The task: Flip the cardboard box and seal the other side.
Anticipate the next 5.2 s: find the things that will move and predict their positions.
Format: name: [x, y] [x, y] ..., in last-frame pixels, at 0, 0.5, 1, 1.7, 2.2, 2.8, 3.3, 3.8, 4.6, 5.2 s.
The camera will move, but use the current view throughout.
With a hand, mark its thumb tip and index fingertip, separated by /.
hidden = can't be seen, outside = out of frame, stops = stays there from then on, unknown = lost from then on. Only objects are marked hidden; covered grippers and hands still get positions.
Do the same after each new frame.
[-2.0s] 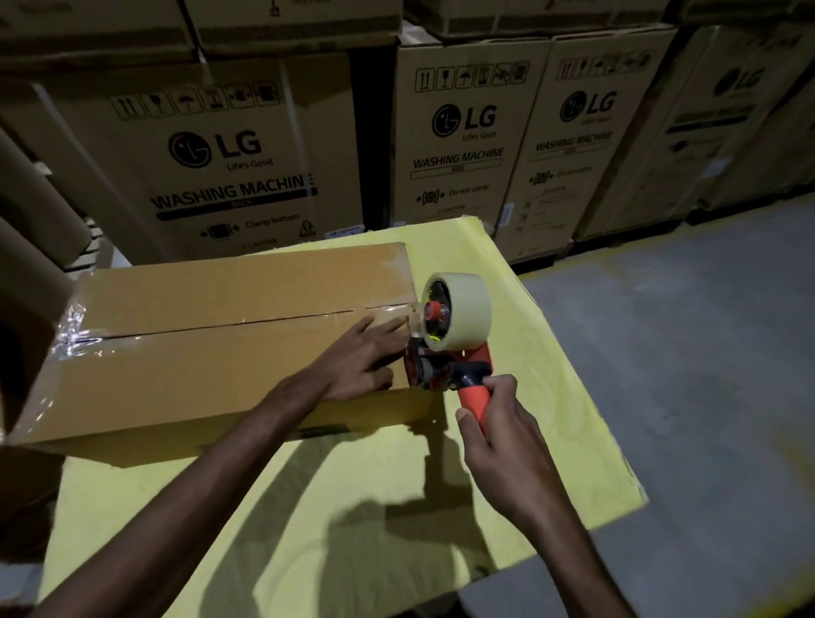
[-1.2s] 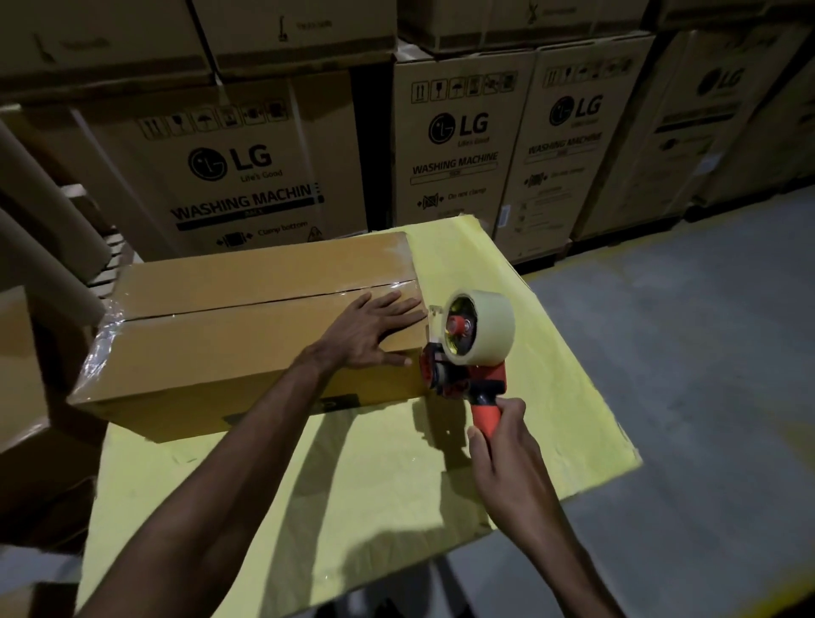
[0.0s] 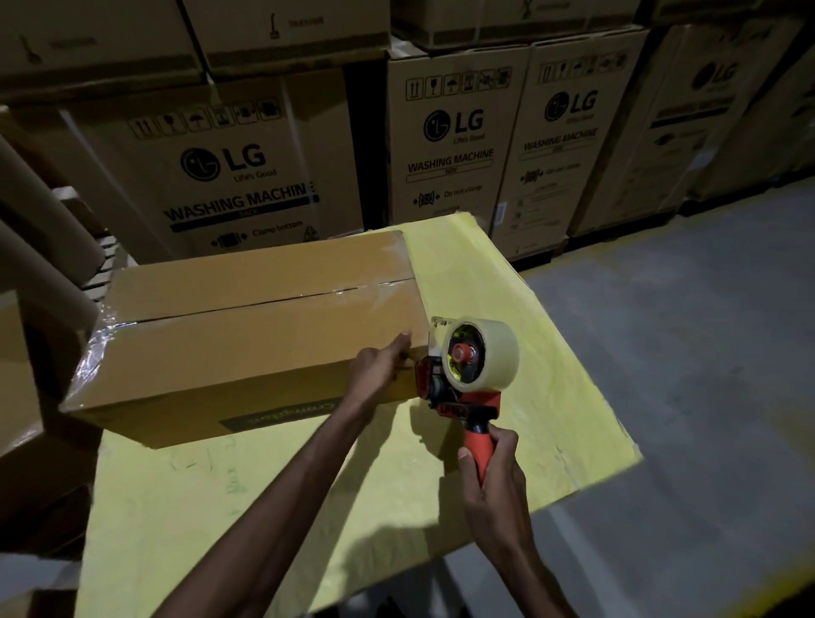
red tape dispenser: [466, 387] [475, 421] [469, 412] [469, 397] [465, 389] [469, 389] [469, 390] [483, 392] [462, 391] [513, 437]
left hand: [409, 333]/[414, 361] [434, 337]/[414, 362] [427, 366]/[435, 376] [423, 352]/[426, 360] [422, 346]/[425, 363] [425, 345]/[428, 354] [424, 344]/[424, 349] [422, 334]/[428, 339] [412, 351]/[420, 353] [409, 307]/[428, 314]
right hand: [461, 447]/[479, 438] [475, 488]/[488, 481] [474, 477]/[488, 470] [469, 447]/[491, 443] [473, 424]/[488, 424] [473, 424]/[489, 426] [471, 424]/[486, 428] [485, 439]/[503, 440] [468, 444]/[490, 427] [515, 465]/[533, 467]

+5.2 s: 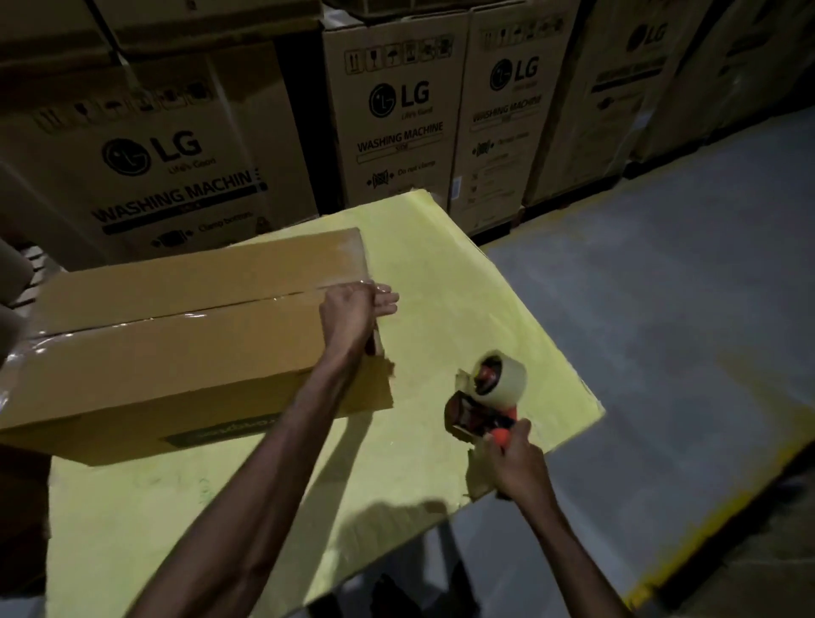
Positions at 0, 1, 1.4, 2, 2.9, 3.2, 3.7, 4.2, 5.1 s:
red tape dispenser: [485, 405] [446, 345] [432, 342] stops
left hand: [368, 289]/[388, 294] [393, 375]/[410, 382] [385, 377]/[403, 383] [391, 399]/[401, 396] [400, 415]/[409, 402] [400, 416]/[406, 403] [399, 417]/[405, 409] [390, 471]/[392, 462] [381, 402]/[380, 374]
right hand: [489, 432]/[506, 431] [451, 373]/[461, 379] [436, 360]/[447, 370] [442, 348]/[455, 347] [385, 396]/[376, 338] [386, 398]/[377, 339] [387, 401]/[379, 342] [389, 403]/[379, 340] [385, 397]/[381, 342]

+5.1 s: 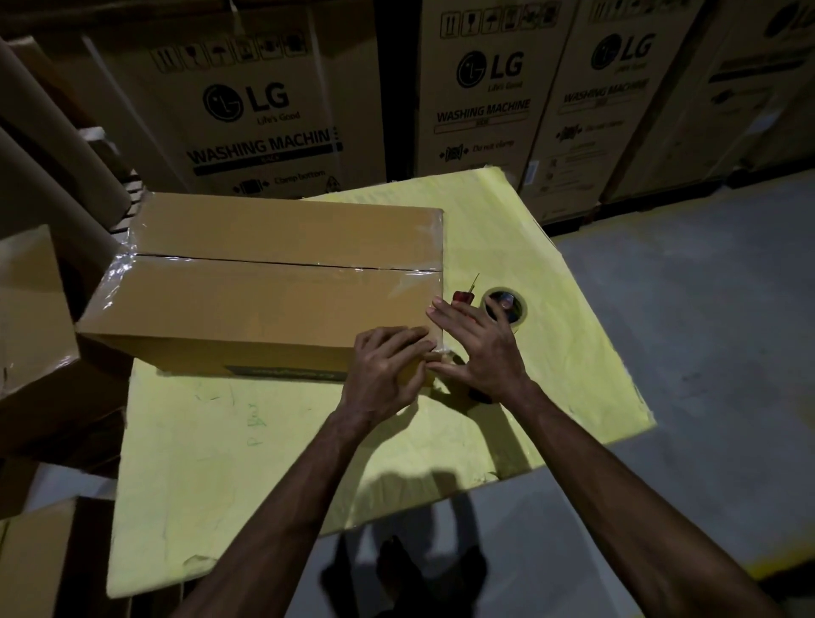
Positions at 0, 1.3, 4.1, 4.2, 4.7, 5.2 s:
right hand: [429, 361]/[435, 307] [428, 356]/[447, 335] unknown

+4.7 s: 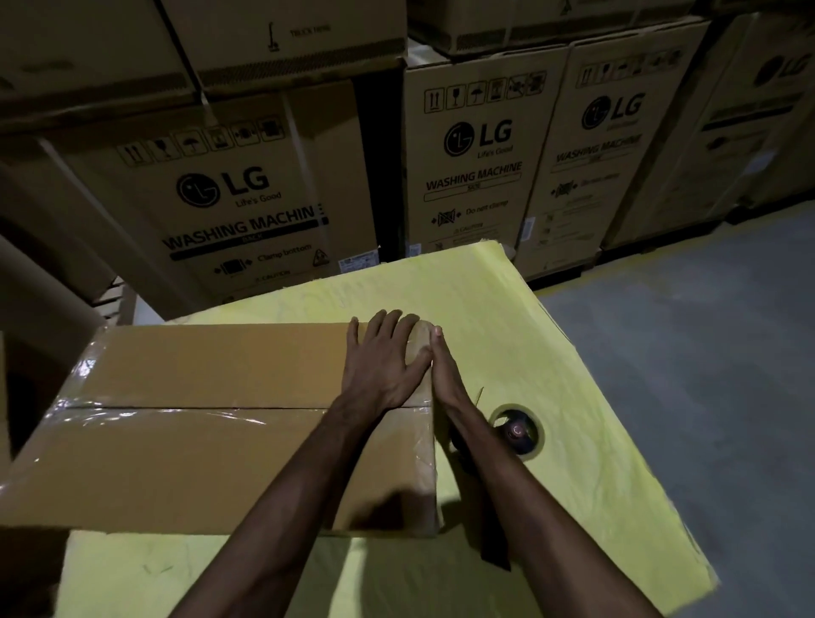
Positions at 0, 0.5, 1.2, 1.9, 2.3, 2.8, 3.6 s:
brown cardboard box: [236, 423] [236, 423] [259, 428] [240, 447] [266, 444] [263, 444] [577, 436]
left hand: [428, 345]/[415, 317] [377, 348]/[358, 312] [93, 411]/[70, 403] [222, 455]/[129, 496] [218, 458]/[147, 408] [230, 446]/[132, 423] [569, 487]/[412, 378]

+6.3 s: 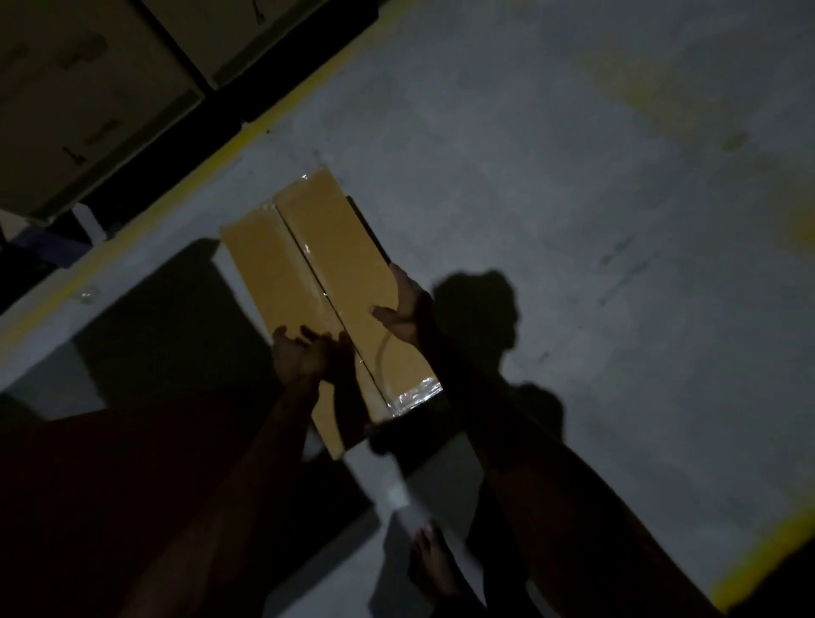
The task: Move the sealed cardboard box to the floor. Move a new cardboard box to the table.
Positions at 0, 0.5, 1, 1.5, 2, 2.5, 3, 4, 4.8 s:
brown cardboard box: [334, 306] [309, 332] [309, 332] [309, 332] hidden hidden hidden hidden hidden
left hand: [323, 335]/[287, 331] outside unknown
right hand: [372, 302]/[393, 264] outside unknown

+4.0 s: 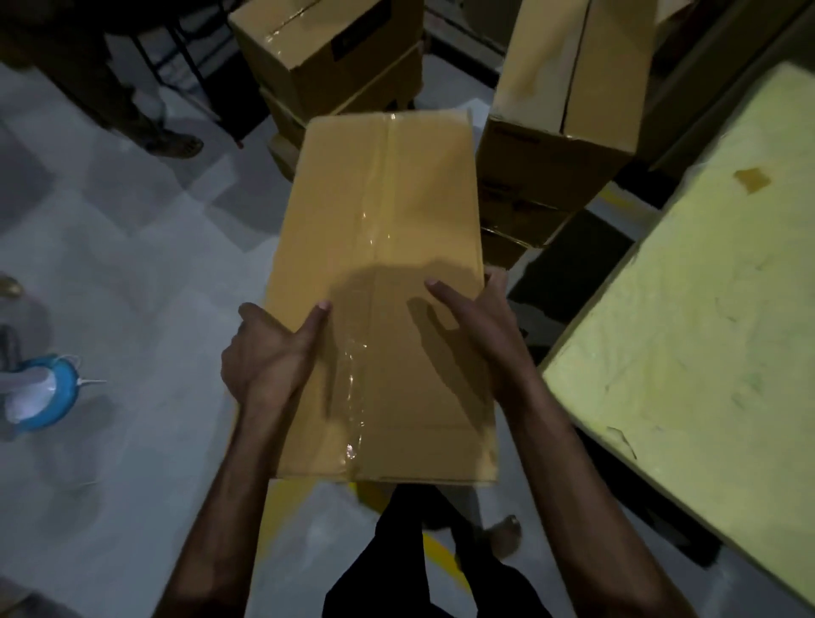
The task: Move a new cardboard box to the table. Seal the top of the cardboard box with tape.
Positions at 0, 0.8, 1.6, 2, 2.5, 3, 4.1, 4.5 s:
brown cardboard box: [379, 299] outside outside outside outside outside outside outside
left hand: [320, 299]/[265, 327] outside outside outside outside outside outside outside
right hand: [430, 278]/[471, 265] outside outside outside outside outside outside outside

